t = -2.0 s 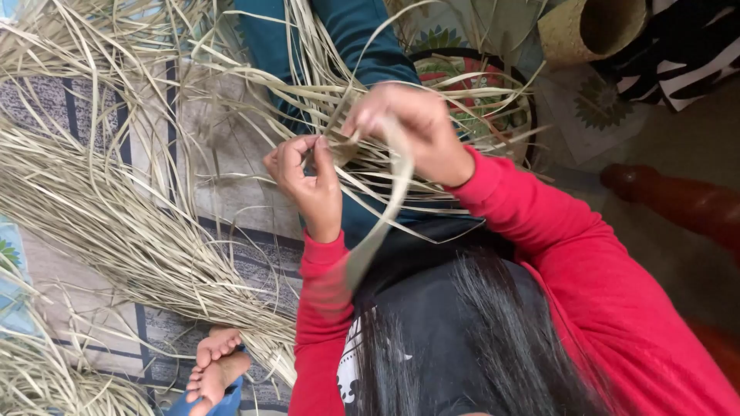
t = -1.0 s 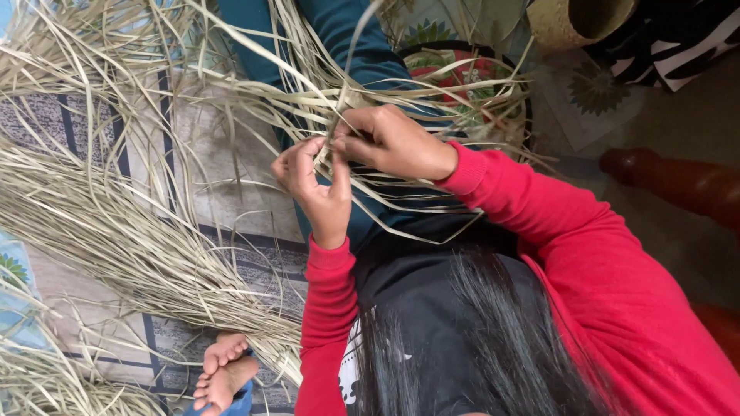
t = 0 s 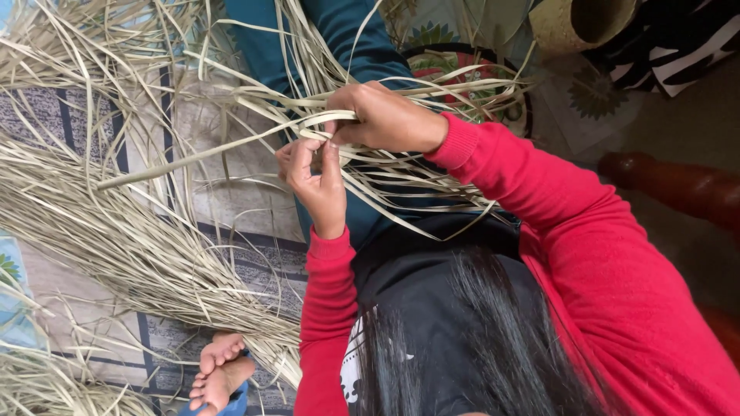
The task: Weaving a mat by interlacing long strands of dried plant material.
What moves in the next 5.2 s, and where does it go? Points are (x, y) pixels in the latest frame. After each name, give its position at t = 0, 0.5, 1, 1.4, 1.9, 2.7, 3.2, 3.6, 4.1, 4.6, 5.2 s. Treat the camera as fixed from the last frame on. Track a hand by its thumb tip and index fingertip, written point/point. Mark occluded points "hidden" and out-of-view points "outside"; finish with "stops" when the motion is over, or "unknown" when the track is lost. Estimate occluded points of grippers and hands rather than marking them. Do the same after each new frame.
partly woven straw mat with loose ends: (338, 125) (336, 129) (345, 123) (343, 126) (351, 120) (349, 130) (352, 130) (349, 129) (352, 129) (355, 132) (365, 135)
left hand: (336, 144)/(328, 143) (330, 132)/(334, 152) (322, 130)/(323, 133) (332, 131)/(329, 137) (337, 132)/(334, 134) (347, 143)/(345, 134) (335, 133)/(332, 131) (329, 131)/(326, 142) (337, 126)/(337, 140) (341, 124)/(342, 132) (353, 122)/(340, 123)
right hand: (342, 144)/(338, 133) (319, 141)/(326, 139) (351, 158)/(352, 154) (356, 128)/(349, 113) (351, 152)/(362, 137) (325, 121)/(346, 115) (359, 146)/(358, 135) (357, 147)/(366, 143) (370, 137)/(379, 122) (364, 142)/(376, 129) (332, 159)/(354, 166)

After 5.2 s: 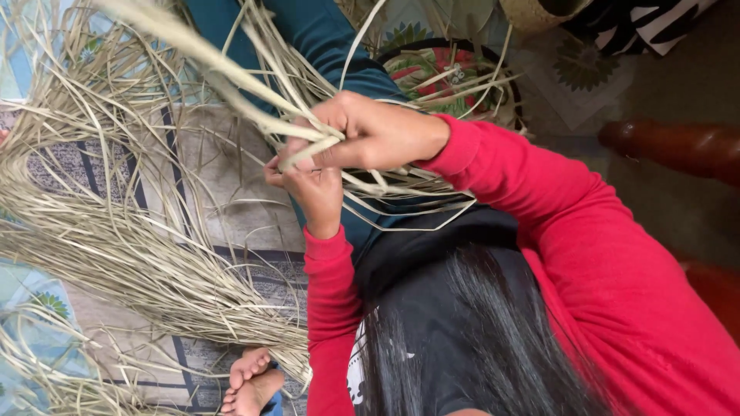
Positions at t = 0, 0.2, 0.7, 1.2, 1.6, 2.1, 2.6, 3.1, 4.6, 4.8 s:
left hand: (330, 133)/(318, 136) (333, 146)/(327, 137) (325, 146)/(316, 140) (320, 137)/(312, 136) (322, 131)/(323, 130) (324, 133)/(318, 140) (334, 138)/(321, 135) (314, 138)/(311, 126) (336, 133)/(318, 117) (328, 131)/(313, 120)
right hand: (296, 175)/(318, 177) (332, 123)/(334, 114) (304, 141)/(309, 125) (332, 136)/(335, 121) (334, 117)/(333, 85) (335, 143)/(339, 132) (311, 121)/(326, 103) (351, 138)/(337, 128) (328, 123)/(333, 105) (322, 127)/(317, 110)

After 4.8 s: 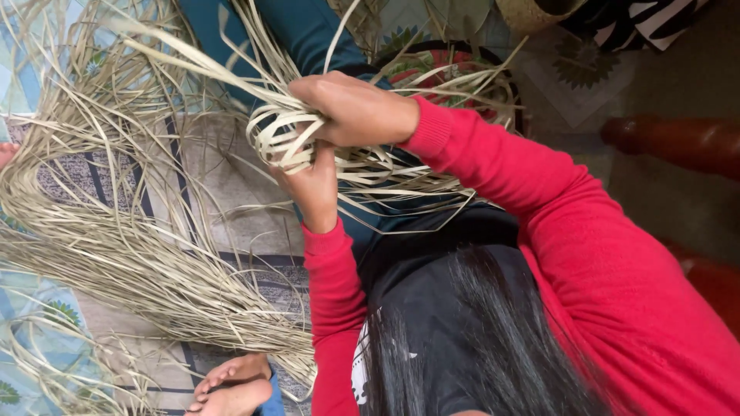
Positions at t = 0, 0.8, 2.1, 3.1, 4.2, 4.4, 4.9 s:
partly woven straw mat with loose ends: (338, 146) (332, 144) (327, 150) (335, 149) (292, 161) (286, 164) (270, 171)
left hand: (325, 134)/(310, 123) (323, 132)/(308, 133) (313, 134)/(307, 117) (307, 127)/(310, 119) (209, 197)/(211, 186) (277, 205)/(270, 200) (274, 208)/(277, 209)
right hand: (318, 130)/(312, 114) (342, 136)/(336, 113) unknown

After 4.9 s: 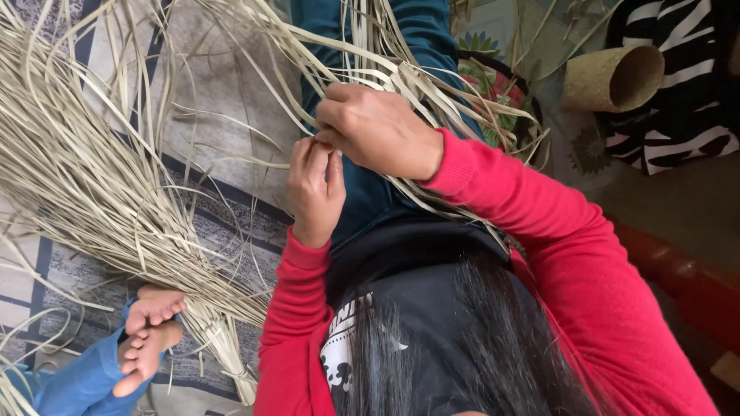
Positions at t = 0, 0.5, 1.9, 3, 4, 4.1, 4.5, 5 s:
partly woven straw mat with loose ends: (382, 106) (385, 106) (385, 106) (401, 108) (391, 114) (382, 108) (376, 101) (383, 117)
left hand: (338, 145)/(339, 148) (340, 143)/(345, 145) (360, 137)/(361, 144) (361, 137)/(362, 159) (364, 142)/(365, 142) (360, 141)/(365, 138) (347, 140)/(357, 131) (351, 135)/(355, 135)
right hand: (318, 131)/(340, 129) (363, 164)/(369, 162) (357, 122)/(377, 124) (386, 162)/(409, 153) (343, 173)/(359, 179) (346, 141)/(362, 139) (340, 141)/(367, 135) (376, 169)/(383, 158)

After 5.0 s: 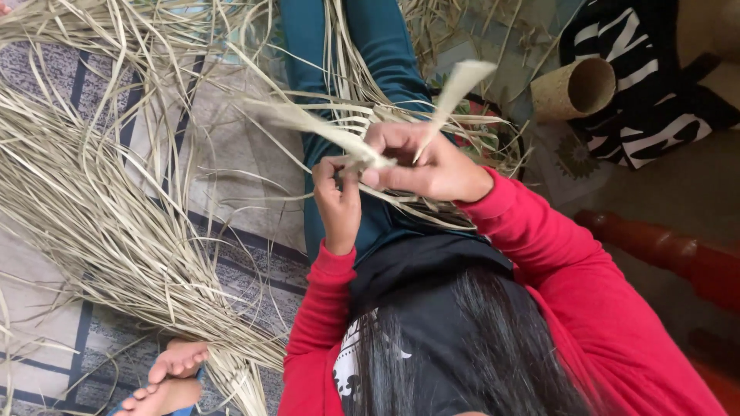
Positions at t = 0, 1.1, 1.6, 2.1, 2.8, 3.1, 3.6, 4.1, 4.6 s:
partly woven straw mat with loose ends: (370, 144) (413, 149) (389, 153) (347, 132) (351, 173) (353, 165) (338, 130) stops
left hand: (347, 166)/(350, 165) (383, 165)/(375, 163) (267, 89)/(272, 99) (290, 186)/(286, 165) (327, 203)/(299, 184) (335, 183)/(329, 178) (219, 154)/(215, 148) (99, 15)/(18, 4) (72, 20)/outside
right hand: (365, 183)/(369, 174) (395, 145)/(379, 114) (469, 192)/(492, 134) (515, 131)/(523, 130) (362, 193)/(391, 116) (365, 195)/(395, 119) (415, 152)/(414, 90) (425, 112)/(418, 96) (419, 113)/(413, 98)

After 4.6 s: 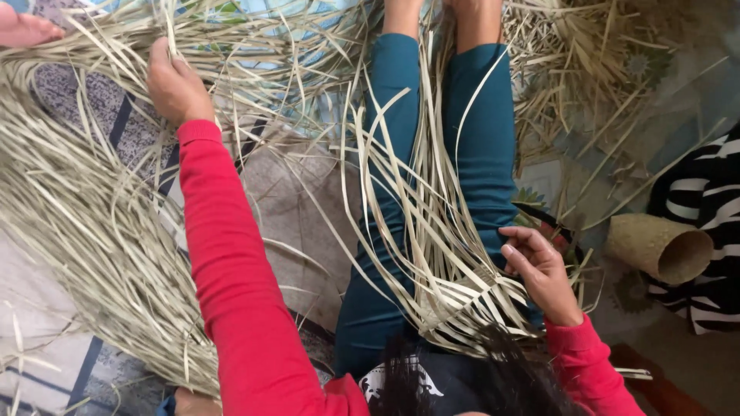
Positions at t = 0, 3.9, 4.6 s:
single long dried plant strand: (171, 35) (576, 269) (592, 264)
left hand: (173, 63)/(165, 41) (300, 107)/(327, 108) (599, 298)/(606, 251)

